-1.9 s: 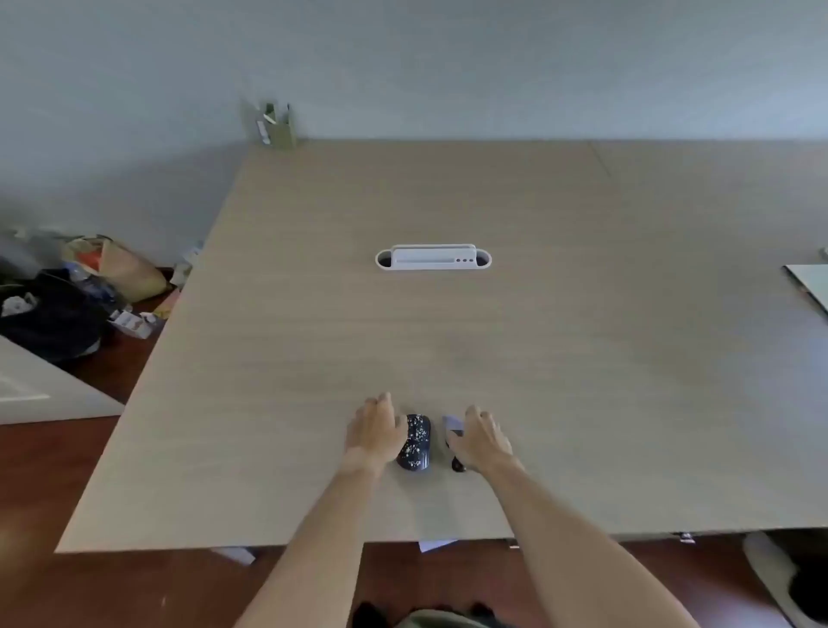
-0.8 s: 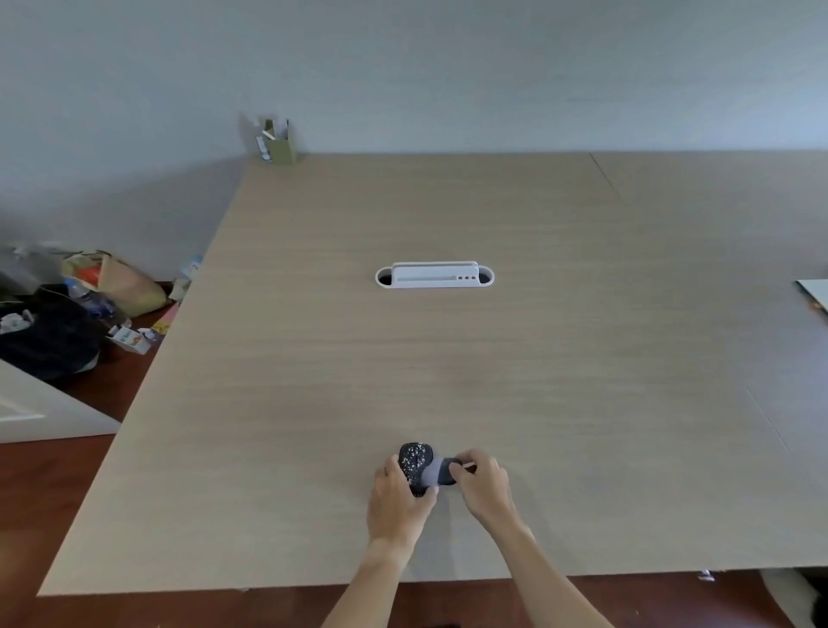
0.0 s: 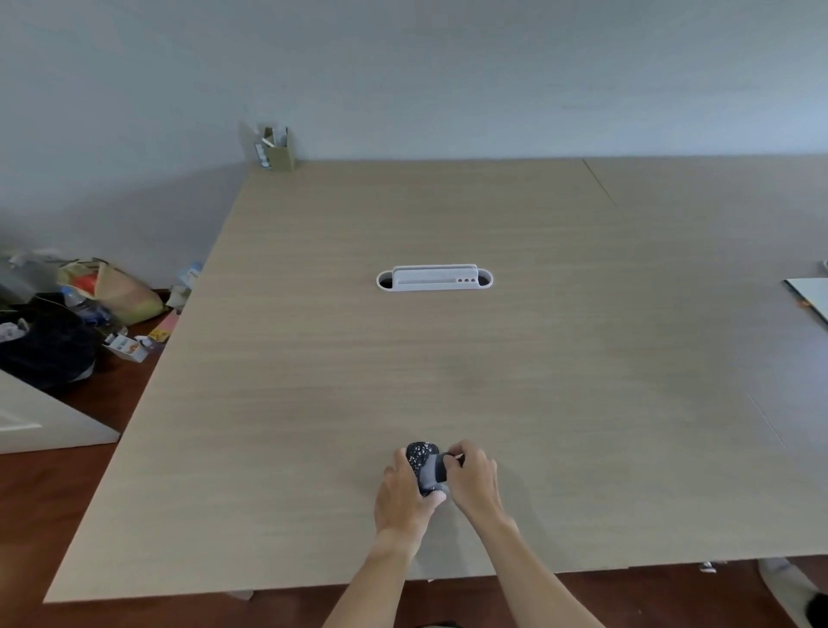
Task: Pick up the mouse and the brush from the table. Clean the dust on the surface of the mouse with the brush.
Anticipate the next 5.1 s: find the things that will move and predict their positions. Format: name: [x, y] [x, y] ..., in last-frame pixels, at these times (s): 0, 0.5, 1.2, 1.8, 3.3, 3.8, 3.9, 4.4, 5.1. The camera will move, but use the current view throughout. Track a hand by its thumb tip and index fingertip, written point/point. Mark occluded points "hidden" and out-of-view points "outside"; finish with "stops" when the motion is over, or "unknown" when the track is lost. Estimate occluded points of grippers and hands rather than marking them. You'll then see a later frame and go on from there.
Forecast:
small black-handled brush: [442, 467] [458, 460] [455, 456] [455, 456] [444, 458] [465, 447] [465, 445] [450, 455] [461, 453]
left hand: [442, 492]/[411, 457] [442, 496]/[410, 466] [446, 497]/[412, 464] [446, 499]/[411, 464] [444, 504]/[415, 465] [430, 506]/[416, 460] [428, 500]/[413, 459] [428, 491]/[414, 461] [421, 492]/[417, 460]
right hand: [456, 459]/[446, 457] [472, 453]/[463, 457] [471, 457]/[457, 454] [474, 459]/[460, 451] [464, 459]/[455, 455] [482, 450]/[472, 446] [482, 450]/[473, 445] [469, 454]/[461, 450] [480, 456]/[472, 452]

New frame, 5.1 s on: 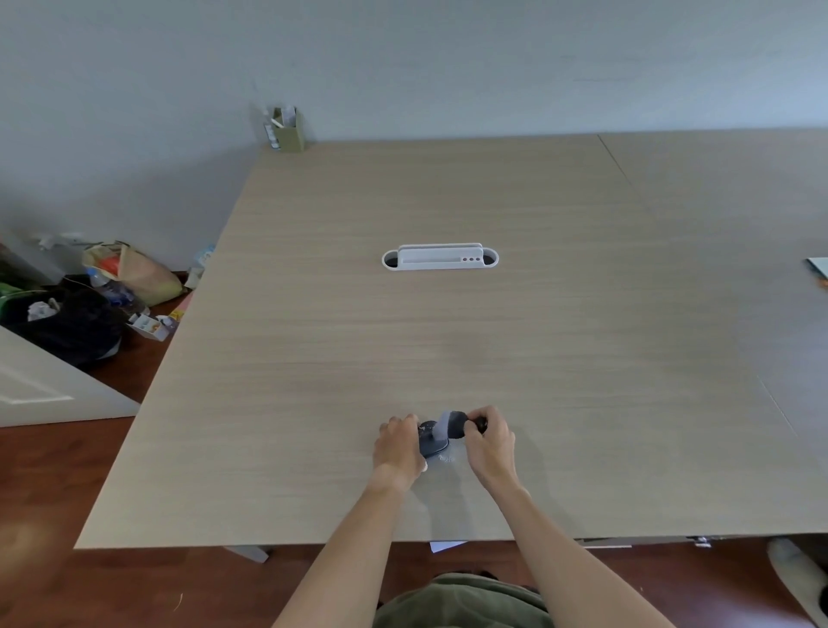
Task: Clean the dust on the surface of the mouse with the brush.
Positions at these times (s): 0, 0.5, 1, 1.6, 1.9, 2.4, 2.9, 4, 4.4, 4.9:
small black-handled brush: [457, 425] [456, 430] [459, 424] [441, 431] [438, 431] [448, 429] [449, 424] [465, 427] [465, 424] [448, 435]
left hand: [418, 461]/[416, 431] [410, 457]/[417, 430] [414, 468]/[411, 432] [415, 468]/[414, 431] [415, 469]/[414, 434] [416, 470]/[416, 432] [413, 470]/[416, 433] [400, 450]/[417, 429] [400, 449]/[418, 429] [442, 454]/[408, 435]
right hand: [475, 428]/[468, 423] [470, 433]/[464, 430] [473, 428]/[468, 426] [456, 434]/[452, 430] [454, 434]/[450, 430] [462, 431]/[457, 427] [465, 426]/[459, 424] [481, 432]/[475, 427] [479, 429]/[474, 425] [465, 435]/[459, 432]

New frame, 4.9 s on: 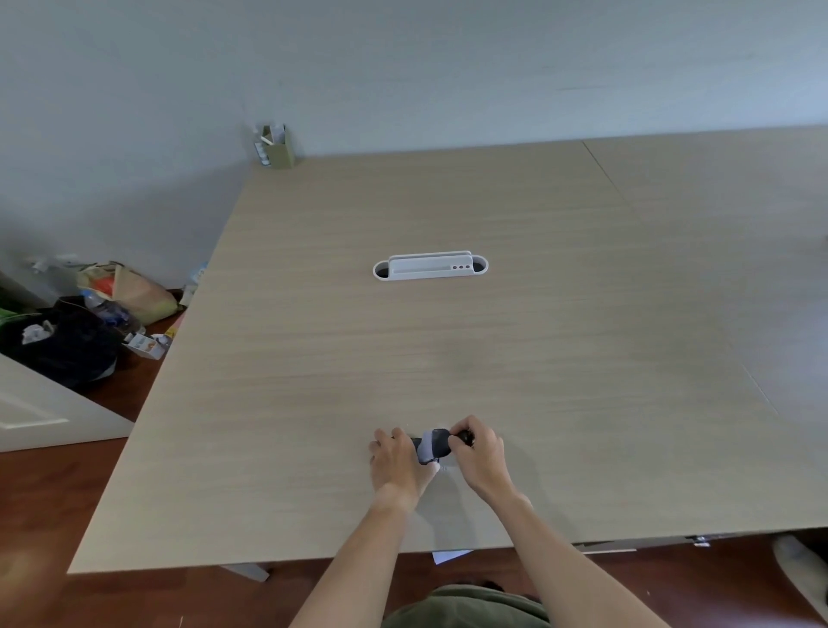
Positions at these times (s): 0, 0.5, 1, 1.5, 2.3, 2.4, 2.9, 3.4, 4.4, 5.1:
small black-handled brush: [441, 443] [438, 441] [450, 433] [445, 439] [451, 441] [439, 440] [433, 436] [429, 431] [425, 432] [450, 435]
left hand: [436, 462]/[402, 444] [431, 467]/[401, 423] [421, 477]/[407, 410] [424, 477]/[412, 410] [438, 472]/[402, 419] [437, 468]/[410, 423] [433, 472]/[407, 420] [427, 475]/[398, 415] [428, 470]/[402, 438] [423, 474]/[403, 440]
right hand: [459, 442]/[452, 439] [454, 438]/[447, 435] [466, 431]/[458, 428] [462, 436]/[453, 433] [467, 437]/[458, 435] [454, 435]/[448, 434] [446, 435]/[438, 433] [445, 429]/[437, 428] [439, 430]/[431, 429] [466, 431]/[458, 428]

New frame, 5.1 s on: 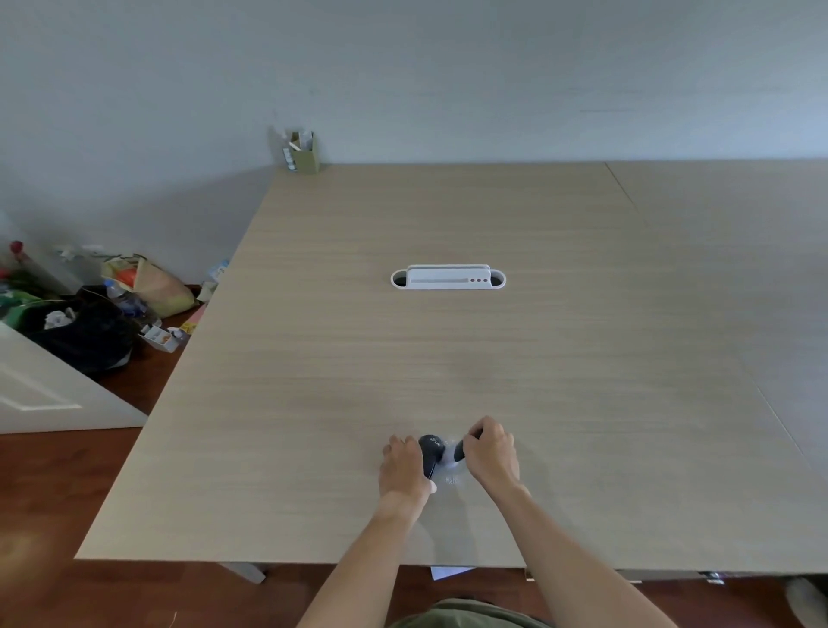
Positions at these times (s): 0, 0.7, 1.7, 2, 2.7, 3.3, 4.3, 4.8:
small black-handled brush: [462, 448] [452, 429] [450, 439] [456, 431] [464, 454] [452, 440] stops
left hand: [432, 486]/[414, 450] [431, 486]/[414, 449] [419, 483]/[418, 444] [414, 477]/[419, 443] [413, 473]/[421, 442] [441, 475]/[406, 440] [442, 483]/[417, 426] [448, 483]/[413, 421]
right hand: [478, 445]/[470, 442] [465, 431]/[460, 427] [467, 444]/[460, 437] [469, 437]/[465, 433] [479, 452]/[474, 451] [467, 443]/[464, 441] [468, 449]/[462, 445] [473, 442]/[465, 438]

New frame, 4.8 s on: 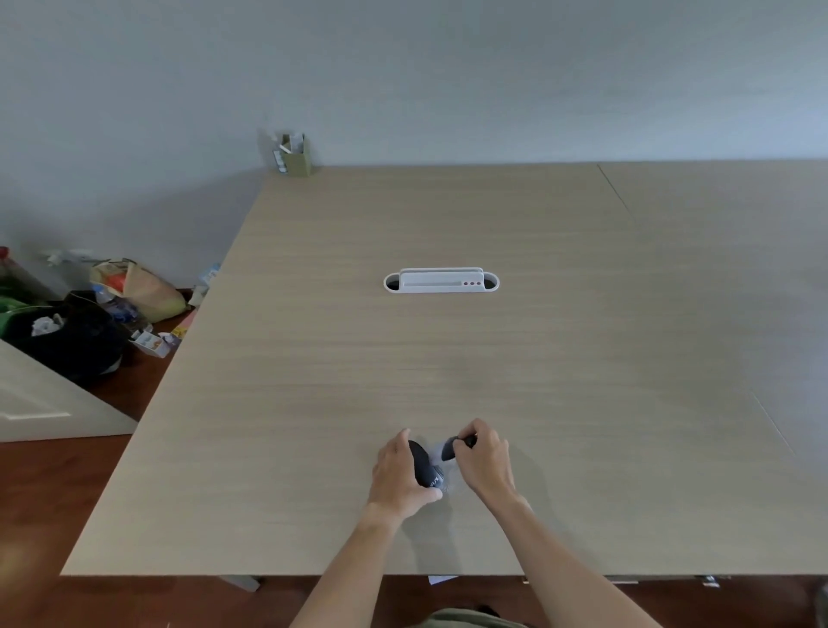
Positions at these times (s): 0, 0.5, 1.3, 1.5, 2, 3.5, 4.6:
small black-handled brush: [452, 448] [443, 447] [439, 449] [441, 446] [438, 454] [449, 465] [440, 435]
left hand: [442, 491]/[406, 428] [431, 509]/[404, 429] [428, 510]/[408, 426] [428, 509]/[412, 432] [427, 509]/[418, 457] [425, 508]/[415, 451] [441, 493]/[405, 460]
right hand: [467, 449]/[459, 446] [455, 449]/[453, 448] [447, 456]/[451, 455] [454, 450]/[454, 450] [443, 456]/[449, 457] [464, 464]/[457, 463] [457, 447]/[448, 442]

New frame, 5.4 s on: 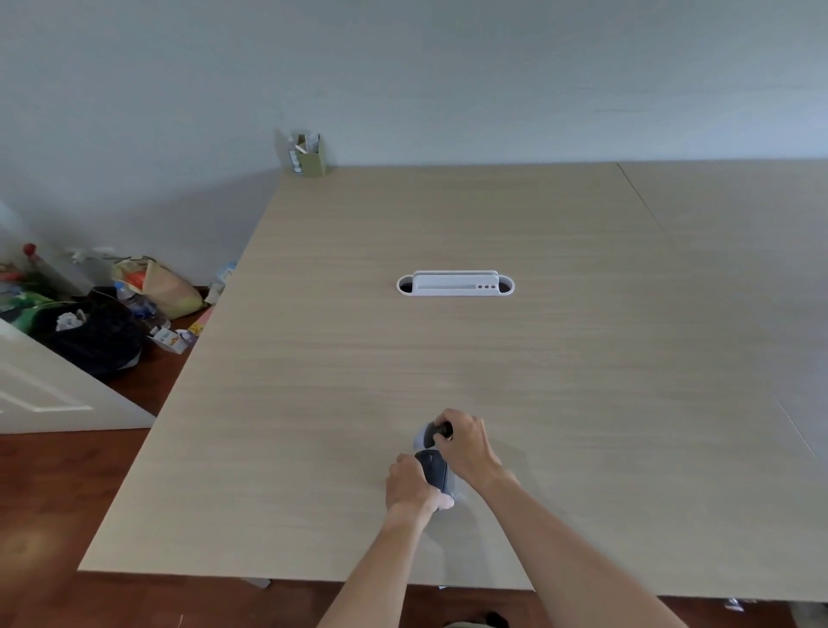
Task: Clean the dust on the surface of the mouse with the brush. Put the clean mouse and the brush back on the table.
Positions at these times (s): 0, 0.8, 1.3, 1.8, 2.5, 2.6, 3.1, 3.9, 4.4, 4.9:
small black-handled brush: [433, 434] [459, 453] [455, 473] [460, 490] [462, 465] [453, 460] [441, 456] [483, 472] [473, 478] [472, 481]
left hand: [451, 503]/[415, 468] [444, 524]/[426, 439] [441, 528]/[429, 456] [447, 518]/[421, 453] [444, 511]/[428, 466] [443, 506]/[429, 472] [424, 504]/[415, 463] [455, 501]/[418, 468] stops
right hand: [451, 440]/[438, 440] [478, 460]/[468, 455] [477, 481]/[465, 476] [479, 492]/[468, 489] [477, 471]/[469, 468] [467, 466]/[461, 460] [454, 465]/[448, 456] [492, 497]/[490, 480] [459, 514]/[477, 507] [460, 516]/[478, 503]

